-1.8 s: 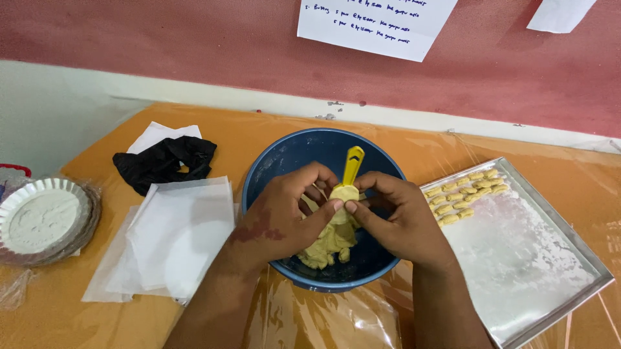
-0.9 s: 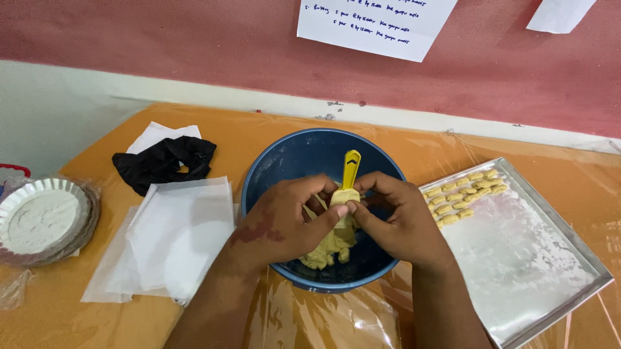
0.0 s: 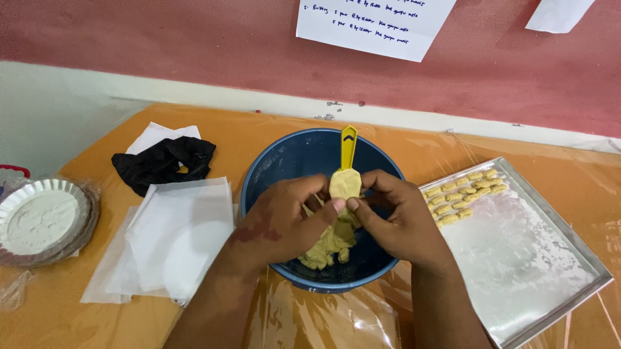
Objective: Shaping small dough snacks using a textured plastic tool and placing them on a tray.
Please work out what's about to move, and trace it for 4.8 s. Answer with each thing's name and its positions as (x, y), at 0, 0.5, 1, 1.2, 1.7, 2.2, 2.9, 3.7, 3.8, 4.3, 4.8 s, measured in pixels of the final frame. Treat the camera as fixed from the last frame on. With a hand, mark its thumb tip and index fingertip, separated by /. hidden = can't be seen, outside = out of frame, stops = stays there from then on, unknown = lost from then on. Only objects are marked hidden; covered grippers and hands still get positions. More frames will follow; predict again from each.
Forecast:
yellow ridged plastic paddle: (345, 173) (349, 170) (353, 158) (353, 157) (350, 161) (340, 189) (341, 190) (349, 190) stops
small dough piece: (344, 188) (347, 189) (348, 178) (348, 178) (347, 182) (339, 206) (338, 209) (362, 180) (360, 173) (357, 171) (355, 171)
left hand: (338, 195)/(336, 207) (342, 206)/(332, 219) (332, 197)/(334, 215) (334, 200)/(332, 216) (333, 197)/(331, 210) (333, 190)/(334, 198) (336, 201)/(335, 207) (326, 195)/(339, 200) (325, 195)/(340, 200) (338, 216)/(353, 200) (343, 224)/(350, 200)
right hand: (350, 201)/(347, 197) (355, 196)/(349, 195) (349, 203)/(347, 190) (349, 203)/(347, 189) (352, 203)/(347, 183) (346, 208)/(341, 201) (354, 202)/(344, 195) (372, 181)/(382, 149) (380, 178)/(385, 145) (342, 205)/(344, 181) (350, 191)/(351, 175)

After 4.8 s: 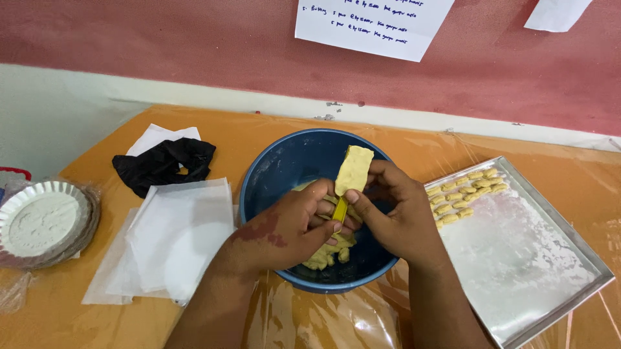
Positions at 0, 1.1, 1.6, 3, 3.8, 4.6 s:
yellow ridged plastic paddle: (348, 186) (351, 196) (351, 195) (356, 191) (359, 188) (316, 133)
small dough piece: (354, 171) (363, 176) (365, 174) (377, 166) (409, 155) (504, 203)
left hand: (343, 224)/(350, 200) (343, 231)/(351, 207) (342, 230)/(350, 206) (338, 222)/(353, 201) (336, 215)/(350, 200) (317, 173)/(320, 161)
right hand: (350, 191)/(350, 175) (355, 188)/(370, 145) (359, 185)/(373, 146) (379, 177)/(387, 153) (406, 159)/(412, 149) (503, 209)/(504, 199)

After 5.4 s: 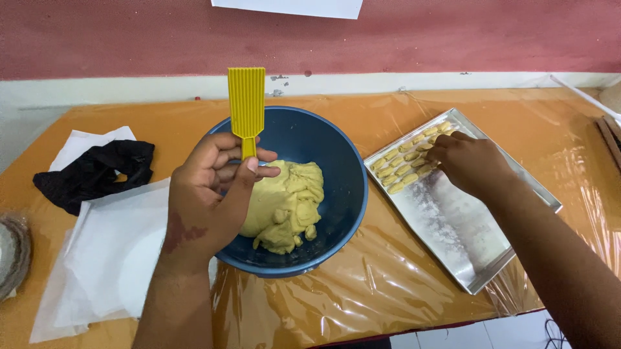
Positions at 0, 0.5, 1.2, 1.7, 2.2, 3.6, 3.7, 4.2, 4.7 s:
yellow ridged plastic paddle: (247, 116) (246, 115) (182, 123) (184, 124) (225, 136) (224, 153) stops
small dough piece: hidden hidden hidden hidden (267, 130) (241, 144) (242, 146) stops
left hand: (254, 160)/(256, 147) (255, 160)/(256, 147) (217, 153)/(215, 136) (204, 152)/(213, 145) (221, 149)/(244, 142) (230, 144)/(245, 167) (234, 143)/(245, 167) (247, 155)/(253, 172) (239, 155)/(249, 173)
right hand: (442, 164)/(433, 160) (441, 165)/(436, 153) (363, 146)/(362, 137) (269, 198)/(265, 204) (263, 123)/(258, 130) (248, 149)/(229, 118) (246, 152)/(227, 120) (256, 140)/(245, 131) (258, 127)/(244, 126)

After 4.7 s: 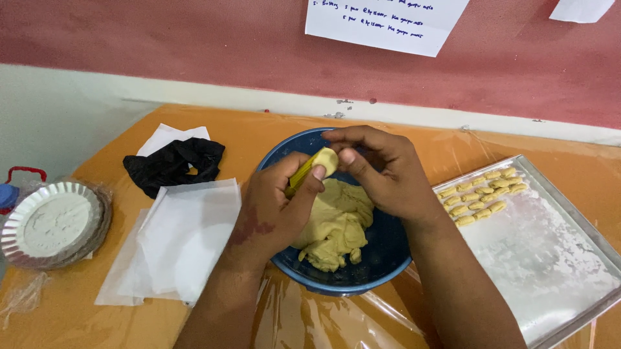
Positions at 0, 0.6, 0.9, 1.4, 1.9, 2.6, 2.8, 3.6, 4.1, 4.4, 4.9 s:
small dough piece: (325, 162) (321, 164) (317, 167) (322, 175) (326, 174) (323, 168) (324, 167) (326, 161) (329, 162) (329, 162) (329, 169)
left hand: (318, 170)/(321, 187) (317, 171)/(318, 185) (317, 169)/(319, 192) (321, 177)/(316, 208) (319, 175)/(320, 204) (324, 180)/(325, 195) (320, 183)/(323, 198) (326, 182)/(323, 182) (320, 177)/(331, 189) (316, 183)/(329, 192) (316, 177)/(326, 201)
right hand: (340, 147)/(326, 143) (337, 157)/(328, 158) (331, 163)/(325, 164) (329, 159)/(323, 173) (329, 153)/(326, 172) (329, 156)/(324, 163) (331, 155)/(323, 160) (333, 159)/(326, 154) (334, 159)/(327, 158) (333, 160)/(328, 160) (333, 159)/(324, 153)

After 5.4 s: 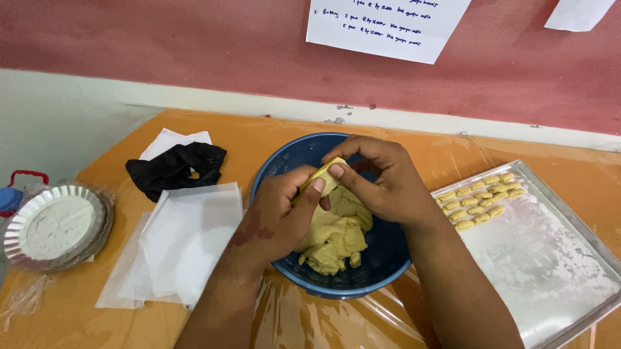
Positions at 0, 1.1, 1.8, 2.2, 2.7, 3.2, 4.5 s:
small dough piece: (329, 175) (333, 171) (330, 168) (330, 165) (337, 164) (338, 163) (334, 168)
left hand: (318, 174)/(329, 202) (311, 172)/(319, 212) (321, 187)/(325, 198) (323, 187)/(328, 194) (322, 186)/(326, 194) (317, 181)/(321, 205) (318, 172)/(316, 200)
right hand: (331, 164)/(324, 161) (331, 162)/(324, 160) (337, 163)/(326, 146) (337, 170)/(326, 143) (333, 174)/(326, 141) (333, 173)/(330, 143) (331, 181)/(328, 152)

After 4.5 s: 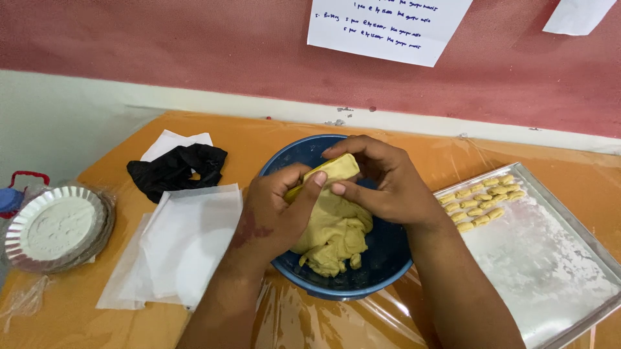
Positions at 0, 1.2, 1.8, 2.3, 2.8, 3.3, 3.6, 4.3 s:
left hand: (319, 173)/(316, 201) (323, 183)/(324, 196) (315, 183)/(323, 187) (308, 177)/(323, 192) (319, 189)/(331, 195) (316, 178)/(323, 192) (319, 182)/(323, 198) (301, 189)/(323, 190)
right hand: (332, 182)/(328, 153) (351, 148)/(335, 154) (344, 159)/(334, 137) (341, 166)/(331, 133) (337, 167)/(332, 147) (343, 160)/(334, 159) (335, 173)/(325, 163) (360, 151)/(337, 133)

